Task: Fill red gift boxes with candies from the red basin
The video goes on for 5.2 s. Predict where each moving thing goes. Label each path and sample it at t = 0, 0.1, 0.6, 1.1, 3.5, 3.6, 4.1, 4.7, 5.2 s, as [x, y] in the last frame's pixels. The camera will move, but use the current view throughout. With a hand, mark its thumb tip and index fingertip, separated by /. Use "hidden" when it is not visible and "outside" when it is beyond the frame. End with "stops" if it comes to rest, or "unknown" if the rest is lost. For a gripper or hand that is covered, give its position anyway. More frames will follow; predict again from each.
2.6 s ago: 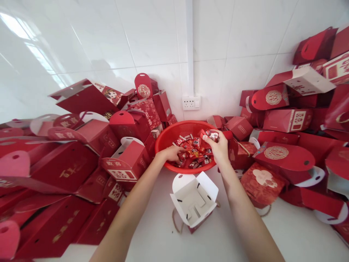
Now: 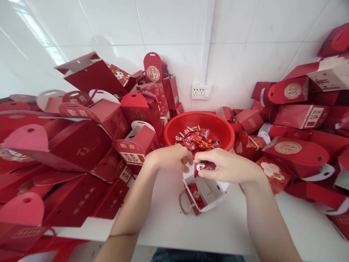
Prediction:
handful of red and white wrapped candies: [203, 167] [201, 173] [200, 190] hidden [210, 188] [210, 188] hidden hidden hidden
left hand: [185, 170]/[188, 172] [185, 170]/[188, 173] [182, 169]/[187, 174] [184, 171]/[183, 175] [196, 190]/[197, 174] [198, 183]/[199, 169] [198, 179]/[198, 157] [205, 187]/[206, 175] [199, 182]/[202, 172]
right hand: [200, 172]/[201, 175] [198, 179]/[198, 180] [198, 182]/[197, 191] [199, 191]/[197, 195] [225, 201]/[220, 181] [222, 204]/[218, 188] [217, 190]/[214, 179] [211, 183]/[210, 168] [215, 173]/[208, 169]

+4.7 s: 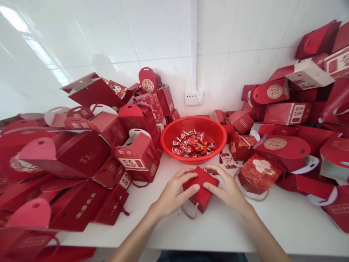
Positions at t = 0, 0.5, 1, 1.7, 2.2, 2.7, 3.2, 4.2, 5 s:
red gift box with rope handles: [200, 189] [196, 187] [194, 188] [193, 190] [193, 190] [192, 189] [193, 190] [194, 186] [199, 183]
left hand: [198, 186]/[200, 176] [193, 182]/[196, 173] [194, 184]/[195, 176] [193, 187]/[192, 178] [193, 183]/[195, 179] [179, 194]/[182, 179] [172, 185]/[175, 177] [200, 174]/[201, 147] [195, 170]/[201, 145]
right hand: [204, 182]/[204, 169] [209, 173]/[203, 170] [208, 178]/[202, 169] [220, 179]/[220, 176] [202, 188]/[198, 185] [203, 189]/[200, 190] [211, 175]/[211, 175] [194, 164]/[191, 161] [195, 163]/[192, 163]

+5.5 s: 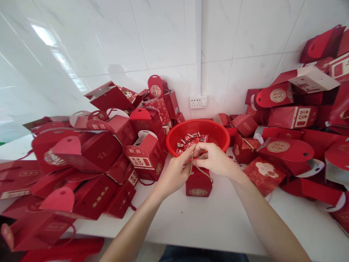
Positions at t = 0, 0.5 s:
left hand: [189, 166]/[198, 145] [194, 176]/[198, 160]

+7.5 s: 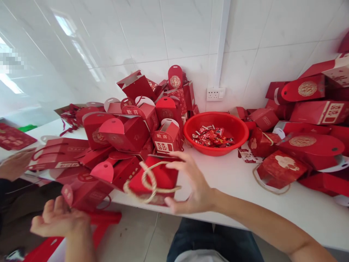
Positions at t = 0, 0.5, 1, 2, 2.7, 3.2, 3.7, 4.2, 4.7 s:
red gift box with rope handles: [156, 180] [171, 176] [168, 173] [161, 169] stops
red candy packet with white dotted pattern: hidden hidden hidden hidden [208, 131] [213, 129] [217, 126] [217, 124] [219, 122]
right hand: [167, 198]/[166, 167] [177, 189]/[176, 170] [173, 185]/[177, 167] [216, 167]/[215, 170] [218, 164]/[217, 167] [218, 163]/[218, 166] [216, 165]/[216, 168] [220, 164]/[219, 167] [229, 153]/[226, 151]

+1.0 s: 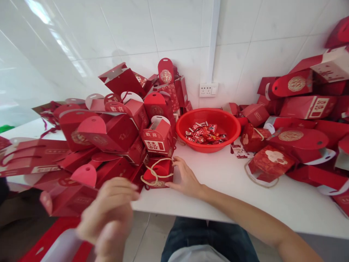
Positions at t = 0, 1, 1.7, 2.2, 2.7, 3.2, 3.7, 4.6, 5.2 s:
red gift box with rope handles: [159, 173] [152, 170] stops
red candy packet with white dotted pattern: hidden hidden [201, 128] [206, 126] [210, 122] [209, 121] [211, 119] [213, 118] [214, 120]
left hand: [114, 220]/[133, 198] [205, 126]/[204, 125] [203, 129]/[199, 128] [206, 131]/[204, 128] [214, 126]/[205, 128] [214, 124]/[204, 125] [216, 122]/[210, 122] [212, 117]/[210, 118] [213, 116]/[212, 119]
right hand: [165, 185]/[169, 167] [209, 164]/[208, 168] [210, 161]/[210, 165] [211, 160]/[210, 164] [209, 162]/[208, 165] [212, 162]/[211, 165] [221, 150]/[218, 149] [217, 119]/[220, 124] [217, 119]/[219, 124]

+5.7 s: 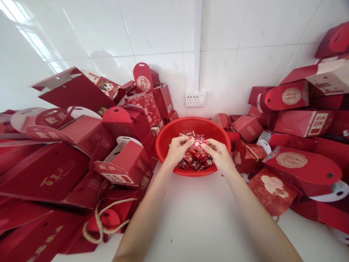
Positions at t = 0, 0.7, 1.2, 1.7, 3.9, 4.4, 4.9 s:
red candy packet with white dotted pattern: [197, 143] [197, 143] [199, 141] [201, 141] [185, 155] stops

